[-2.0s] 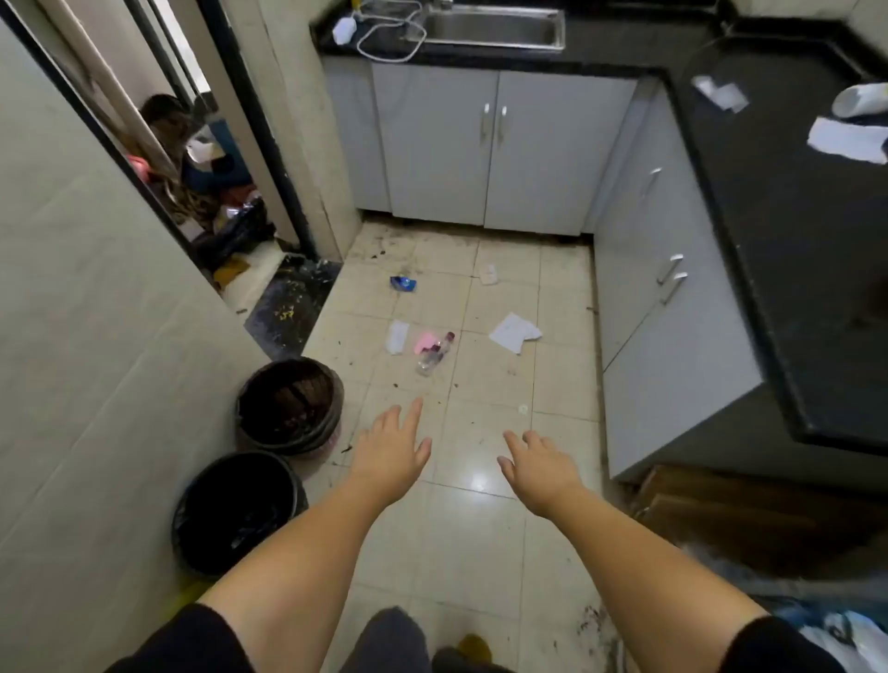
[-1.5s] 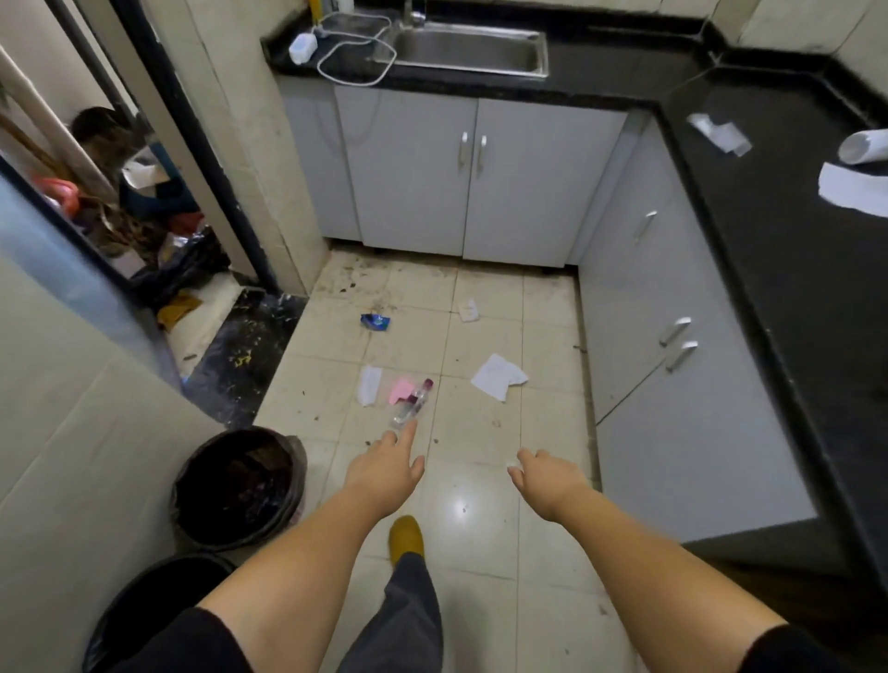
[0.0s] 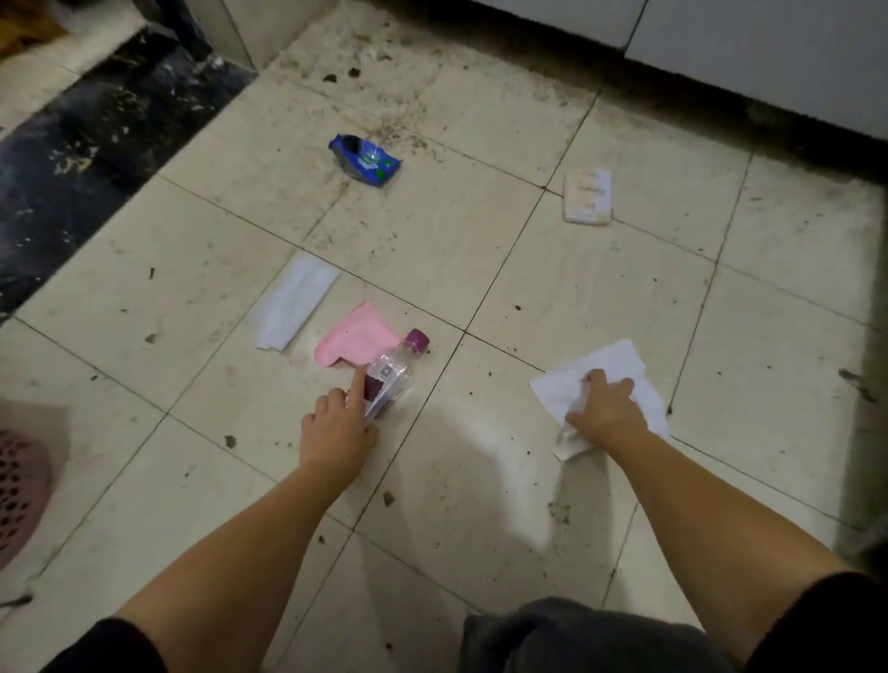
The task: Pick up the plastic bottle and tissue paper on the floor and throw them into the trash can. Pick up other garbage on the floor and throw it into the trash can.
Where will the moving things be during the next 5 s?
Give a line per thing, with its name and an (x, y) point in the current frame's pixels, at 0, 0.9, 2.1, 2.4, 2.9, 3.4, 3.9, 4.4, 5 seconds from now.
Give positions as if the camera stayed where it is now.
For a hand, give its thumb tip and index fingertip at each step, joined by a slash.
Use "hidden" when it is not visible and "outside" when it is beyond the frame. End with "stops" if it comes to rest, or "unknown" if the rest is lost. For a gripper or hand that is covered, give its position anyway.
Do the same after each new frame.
clear plastic bottle with pink cap: (382, 380) outside outside outside stops
large white tissue: (599, 394) outside outside outside stops
narrow folded white tissue: (294, 300) (294, 300) (294, 300) (294, 300) (294, 300) (294, 300) (307, 287) (267, 294) outside
pink paper scrap: (357, 339) (357, 339) (357, 339) (357, 339) (357, 339) (357, 339) (344, 346) (323, 329) outside
left hand: (372, 420)/(355, 362) outside outside outside outside (224, 275)/(239, 248) (274, 337)/(286, 305) (213, 313)/(233, 310) outside
right hand: (572, 413)/(593, 382) outside outside outside outside (338, 248)/(352, 205) (366, 351)/(357, 326) (340, 319)/(338, 306) outside

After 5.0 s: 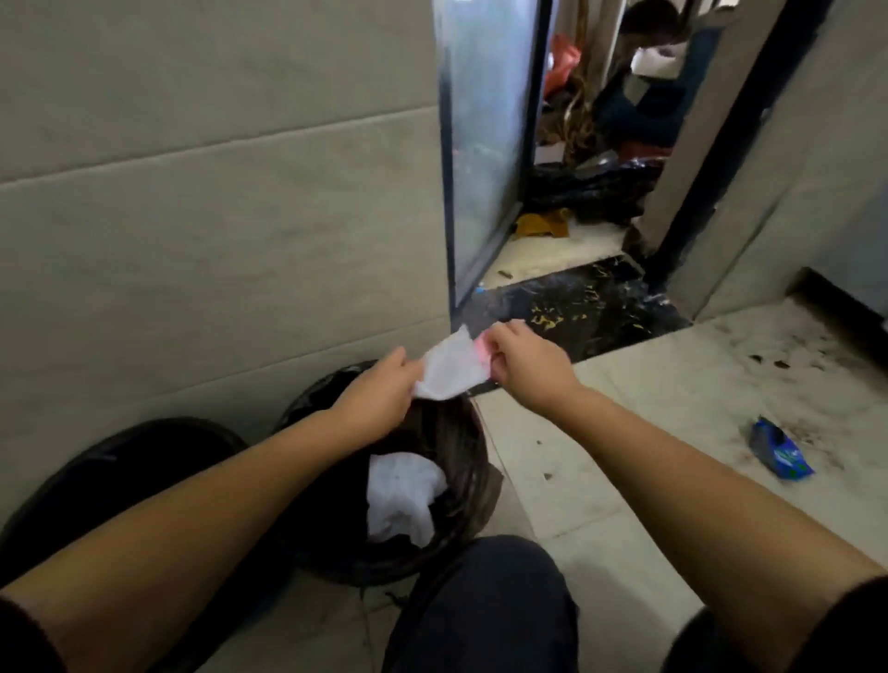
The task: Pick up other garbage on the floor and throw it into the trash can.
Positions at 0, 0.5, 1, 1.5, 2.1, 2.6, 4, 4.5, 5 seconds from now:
narrow folded white tissue: (450, 365) (384, 483) hidden hidden hidden hidden hidden hidden hidden
pink paper scrap: (484, 348) (410, 491) hidden hidden hidden hidden (414, 480) stops
blue snack wrapper: (781, 450) (781, 450) (781, 450) (781, 450) (776, 484) (788, 435) (370, 513) stops
small whitish packet: outside outside outside outside outside outside hidden (385, 299) hidden
left hand: (410, 387)/(413, 385) (354, 509)/(360, 481) (575, 343)/(579, 331) (812, 486)/(821, 475) (761, 485)/(769, 463) (754, 436)/(758, 419) (371, 502)/(366, 461) (291, 170)/(287, 179) unknown
right hand: (491, 355)/(489, 343) (417, 495)/(418, 465) (683, 365)/(683, 354) outside outside outside/(883, 482) (424, 468)/(406, 451) (422, 148)/(409, 166) unknown

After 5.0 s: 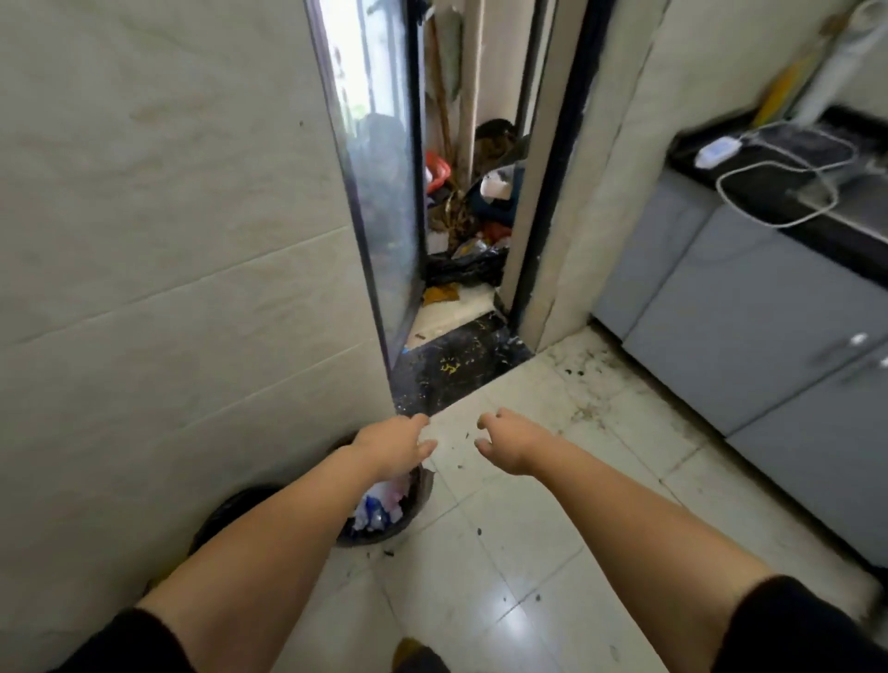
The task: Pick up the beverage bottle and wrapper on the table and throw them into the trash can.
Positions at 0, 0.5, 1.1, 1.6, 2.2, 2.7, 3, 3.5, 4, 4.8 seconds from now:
crumpled silver foil wrapper: hidden hidden hidden hidden hidden hidden hidden outside outside (357, 458)
red iced tea bottle: hidden hidden hidden hidden hidden hidden hidden hidden outside (435, 438)
left hand: (435, 439)/(424, 423) (660, 571)/(643, 524) outside unknown
right hand: (476, 436)/(482, 419) (721, 615)/(730, 584) outside unknown

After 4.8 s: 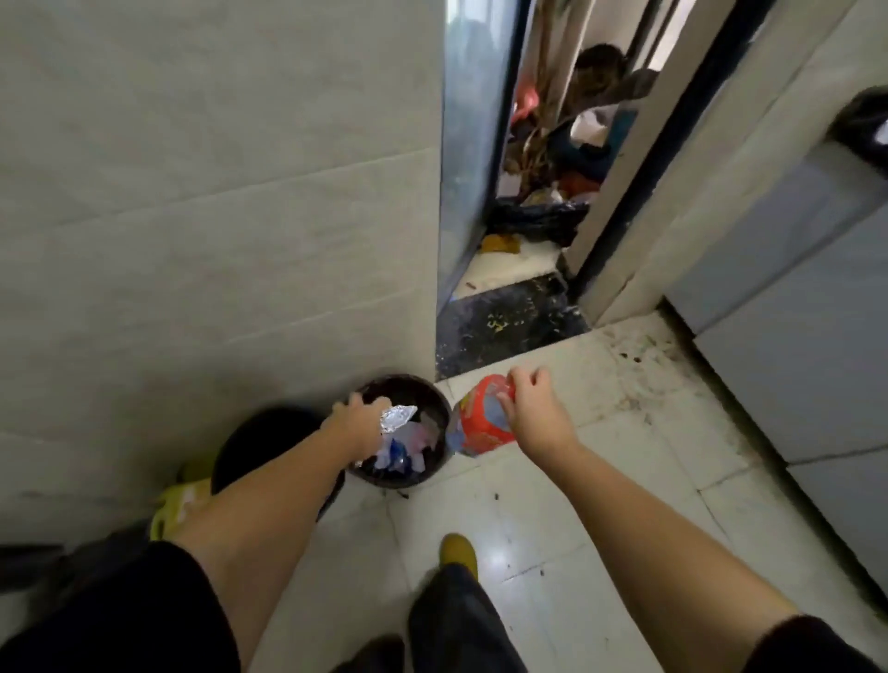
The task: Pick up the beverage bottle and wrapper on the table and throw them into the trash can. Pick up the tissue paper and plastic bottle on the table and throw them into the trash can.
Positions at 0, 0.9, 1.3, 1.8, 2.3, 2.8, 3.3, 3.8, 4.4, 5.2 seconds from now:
crumpled silver foil wrapper: (395, 418) (412, 458) (404, 467) (404, 467) (404, 467) (404, 467) (404, 467) hidden hidden hidden
red iced tea bottle: (484, 416) (430, 397) (316, 420) (291, 472) stops
left hand: (373, 436)/(382, 410) (414, 465)/(403, 442) (321, 518)/(309, 502) (305, 533)/(306, 521) (277, 492)/(266, 476) (221, 354)/(207, 338) (460, 392)/(462, 360) outside outside outside
right hand: (500, 394)/(510, 382) (450, 427)/(459, 426) (350, 439)/(359, 432) (318, 478)/(323, 466) (287, 418)/(298, 415) (273, 327)/(290, 310) (542, 421)/(564, 407) outside unknown

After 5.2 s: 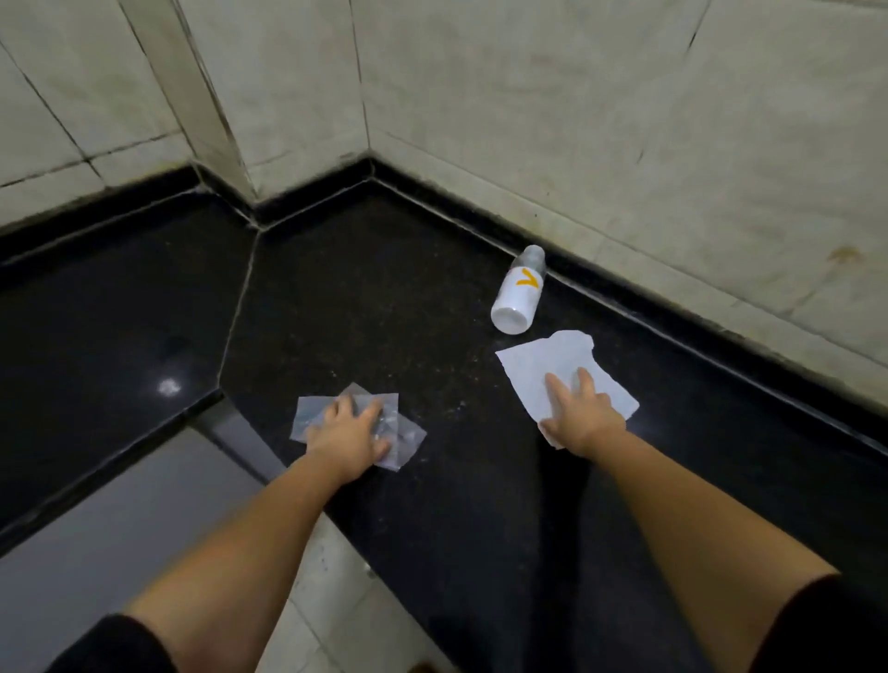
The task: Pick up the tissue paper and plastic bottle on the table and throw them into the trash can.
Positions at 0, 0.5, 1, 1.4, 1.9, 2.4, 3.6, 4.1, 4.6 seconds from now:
clear plastic wrapper: (359, 425) (363, 441) (410, 315) (415, 307) (416, 306) (343, 267) hidden hidden hidden
square white tissue sheet: (562, 380) (547, 406) (552, 301) (525, 269) (511, 267) (484, 192) hidden hidden hidden
white bottle with yellow V label: (519, 293) (519, 293) (519, 293) (528, 310) (528, 312) (455, 203) hidden hidden hidden
left hand: (390, 438)/(382, 405) (389, 437)/(387, 423) (431, 316)/(432, 309) (430, 316)/(431, 307) (425, 311)/(431, 303) (362, 262)/(360, 261) unknown
right hand: (543, 418)/(547, 373) (542, 431)/(549, 431) (564, 282)/(558, 281) (514, 234)/(537, 255) (503, 245)/(520, 254) (468, 160)/(485, 174) unknown

